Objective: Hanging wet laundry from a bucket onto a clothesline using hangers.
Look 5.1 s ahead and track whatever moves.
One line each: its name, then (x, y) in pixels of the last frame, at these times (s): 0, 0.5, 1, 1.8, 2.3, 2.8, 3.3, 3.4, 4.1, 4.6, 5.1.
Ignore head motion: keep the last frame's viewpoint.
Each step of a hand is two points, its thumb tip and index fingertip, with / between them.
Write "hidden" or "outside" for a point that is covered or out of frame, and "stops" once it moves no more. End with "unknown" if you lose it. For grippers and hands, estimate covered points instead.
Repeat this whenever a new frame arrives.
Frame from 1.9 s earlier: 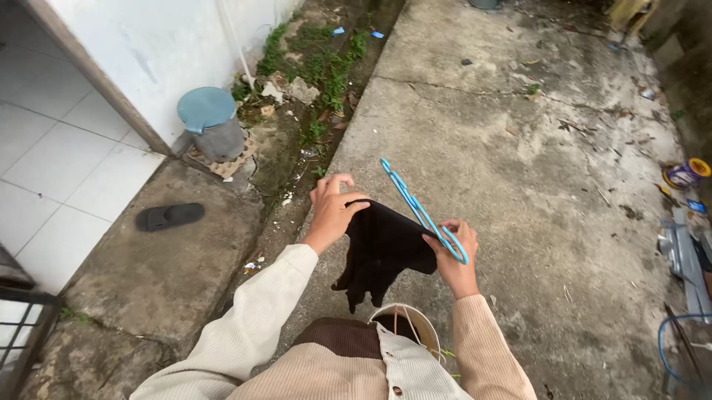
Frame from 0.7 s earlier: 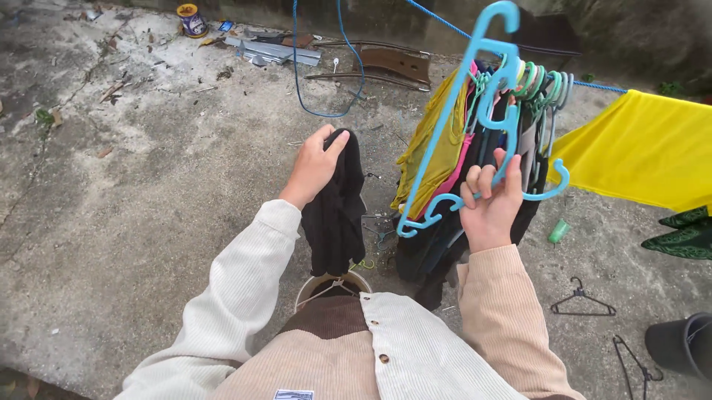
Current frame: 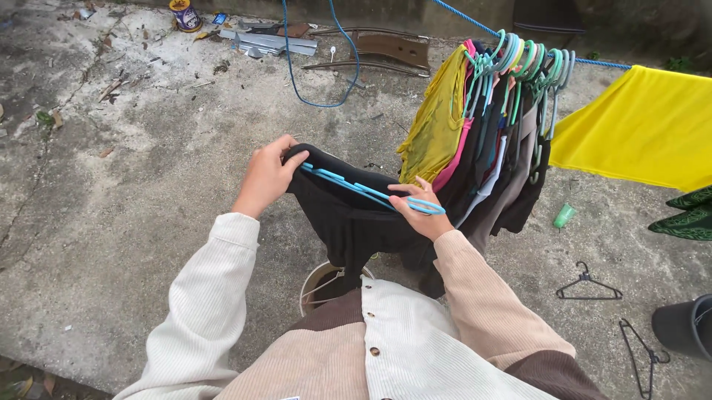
black shirt with grey trim: (350, 217) (355, 222) (325, 242) (264, 358) (275, 361) outside outside outside outside (328, 321) (459, 233)
light blue plastic hanger: (367, 191) (371, 182) (302, 204) (220, 318) (221, 360) outside outside outside outside (291, 282) (494, 120)
left hand: (306, 150)/(300, 152) (341, 203)/(335, 168) (262, 219)/(254, 225) (225, 363)/(222, 366) outside outside outside outside outside (271, 248)/(269, 243) (451, 192)/(444, 168)
right hand: (392, 198)/(394, 203) (374, 183)/(405, 193) (354, 197)/(350, 194) (271, 243)/(259, 241) (270, 268)/(269, 272) outside outside outside outside (341, 286)/(326, 269) (475, 162)/(481, 142)

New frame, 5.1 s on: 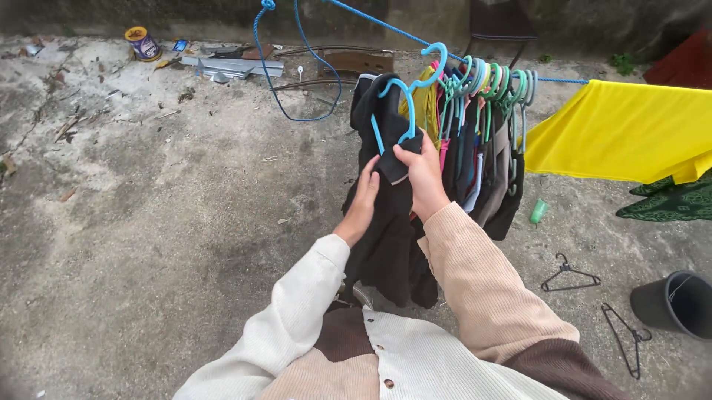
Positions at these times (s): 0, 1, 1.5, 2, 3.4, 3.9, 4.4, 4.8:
black shirt with grey trim: (389, 211) (390, 154) (428, 162) stops
light blue plastic hanger: (398, 106) (424, 83) (458, 70) stops
black plastic hanger: (568, 277) (568, 277) (568, 277) (568, 277) (584, 239) (556, 244) (478, 239) (368, 298)
black plastic hanger: (625, 338) (625, 338) (625, 338) (625, 338) (648, 292) (606, 237) (529, 240) (475, 269)
left hand: (376, 174)/(373, 153) (357, 211)/(349, 197) (385, 244)/(386, 231) (477, 259)/(473, 263) (541, 247)/(538, 244) (528, 261)/(525, 264) (453, 268)/(446, 266) (335, 335)/(338, 331)
right hand: (394, 145)/(399, 127) (404, 159)/(410, 148) (436, 220)/(438, 214) (584, 322)/(560, 305) (621, 305)/(629, 301) (570, 258)/(566, 258) (499, 245)/(496, 248) (460, 258)/(463, 268)

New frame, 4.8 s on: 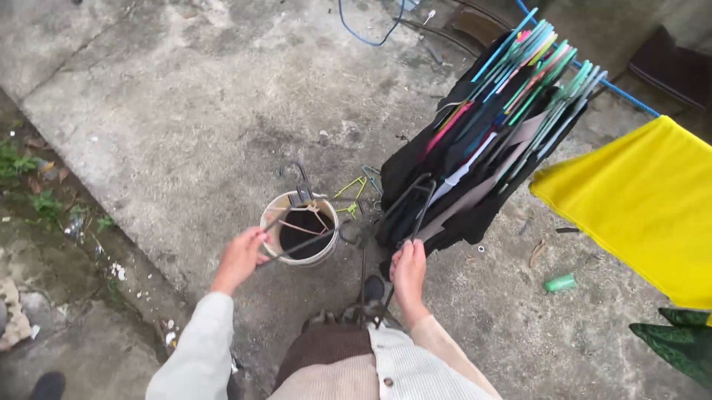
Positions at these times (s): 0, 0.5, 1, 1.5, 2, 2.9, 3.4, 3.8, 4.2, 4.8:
black plastic hanger: (303, 220) (297, 171) (349, 143) (472, 94) (474, 56) stops
black plastic hanger: (395, 239) (343, 172) (490, 122) (522, 114) (534, 103) (265, 132) (302, 139) (295, 132) (310, 86) (380, 111)
pale pink plastic hanger: (305, 220) (305, 220) (305, 220) (305, 220) (305, 220) (305, 220) (291, 195) (307, 187) (303, 127) (483, 1)
left hand: (262, 236)/(268, 235) (261, 200)/(269, 202) (305, 115)/(307, 129) (489, 49)/(487, 65) (461, 42)/(470, 52) (264, 193)/(288, 184) (279, 200)/(278, 190) (286, 189)/(289, 190) (293, 128)/(299, 119) (462, 14)/(468, 2)
right hand: (406, 238)/(403, 248) (360, 198)/(367, 206) (446, 215)/(433, 218) (440, 192)/(428, 206) (453, 190)/(440, 210) (305, 172)/(323, 133) (346, 188)/(339, 204) (325, 190)/(324, 197) (332, 163)/(332, 167) (355, 175)/(351, 176)

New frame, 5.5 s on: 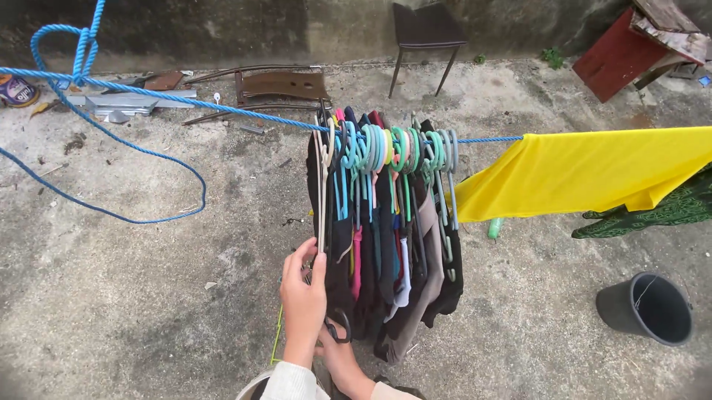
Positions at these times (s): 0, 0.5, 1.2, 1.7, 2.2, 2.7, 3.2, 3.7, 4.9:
black plastic hanger: (334, 322) (256, 313) (282, 345) (235, 386) outside (195, 371) (201, 293) (181, 357) (191, 386)
pale pink plastic hanger: (324, 183) (320, 207) stops
black long-sleeved top: (241, 390) (241, 390) (266, 368) outside outside outside outside outside outside
left hand: (320, 256)/(313, 240) (218, 380)/(224, 374) (250, 377)/(248, 384) outside outside outside outside outside unknown
right hand: (318, 322)/(308, 317) (261, 309)/(257, 323) (285, 353)/(284, 360) outside outside outside (215, 336)/(212, 329) (127, 363)/(138, 366) (179, 385)/(176, 374)

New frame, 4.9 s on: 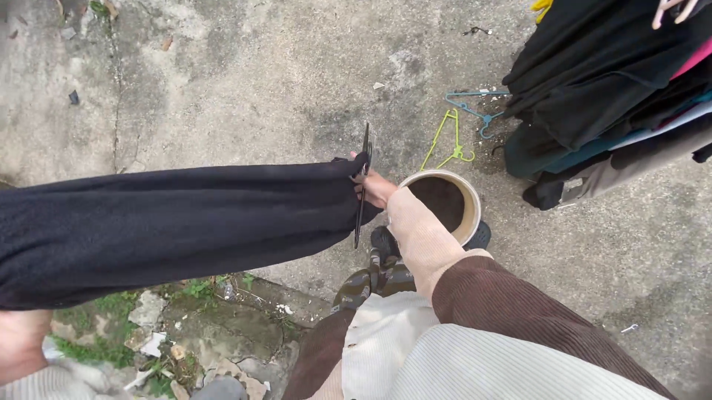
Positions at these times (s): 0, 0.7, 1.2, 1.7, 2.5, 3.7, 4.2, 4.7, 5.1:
black plastic hanger: (363, 183) (327, 373) hidden hidden outside hidden hidden hidden hidden
black long-sleeved top: (189, 228) (318, 262) (479, 252) (462, 208) (496, 148) (559, 184) (706, 265) (533, 235) (539, 211)
right hand: (355, 178)/(351, 169) (382, 203)/(380, 199) (591, 201)/(587, 201) (577, 164)/(572, 163) (649, 114)/(632, 98) (576, 92)/(587, 77) (645, 66)/(660, 32) (589, 142)/(579, 140) (654, 128)/(657, 127)

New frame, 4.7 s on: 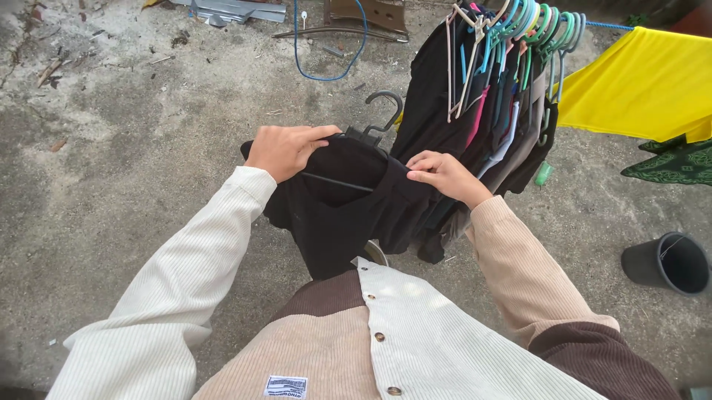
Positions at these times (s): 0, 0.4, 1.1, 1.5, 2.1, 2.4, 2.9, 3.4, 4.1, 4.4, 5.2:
black plastic hanger: hidden hidden hidden hidden hidden hidden (439, 93) (453, 180) (446, 153) (439, 152) (346, 184)
black plastic hanger: (356, 156) (354, 138) (410, 123) (446, 93) (454, 17) (436, 27) outside outside outside outside hidden
pale pink plastic hanger: (463, 61) (463, 61) (463, 61) (463, 61) (463, 61) (463, 61) (432, 53) (445, 24) (409, 96) (371, 97) (408, 62)
black long-sleeved top: (345, 211) (343, 194) (391, 190) (401, 187) (402, 131) (398, 126) (407, 131) stops
left hand: (326, 139)/(338, 124) (277, 167)/(274, 145) (352, 131)/(346, 107) (392, 93)/(382, 85) (415, 70)/(407, 67) (405, 84)/(402, 84) (415, 74)/(416, 72) (429, 62)/(434, 38) (404, 111)/(404, 128) (375, 122)/(371, 111) (344, 153)/(335, 154)
right hand: (410, 171)/(408, 171) (424, 153)/(428, 153) (455, 157)/(462, 153) (424, 165)/(417, 154) (395, 106)/(394, 97) (422, 105)/(439, 90) (442, 90)/(441, 97) (430, 229)/(422, 237) (425, 196)/(415, 213) (423, 198)/(414, 212) (354, 228)/(360, 243)

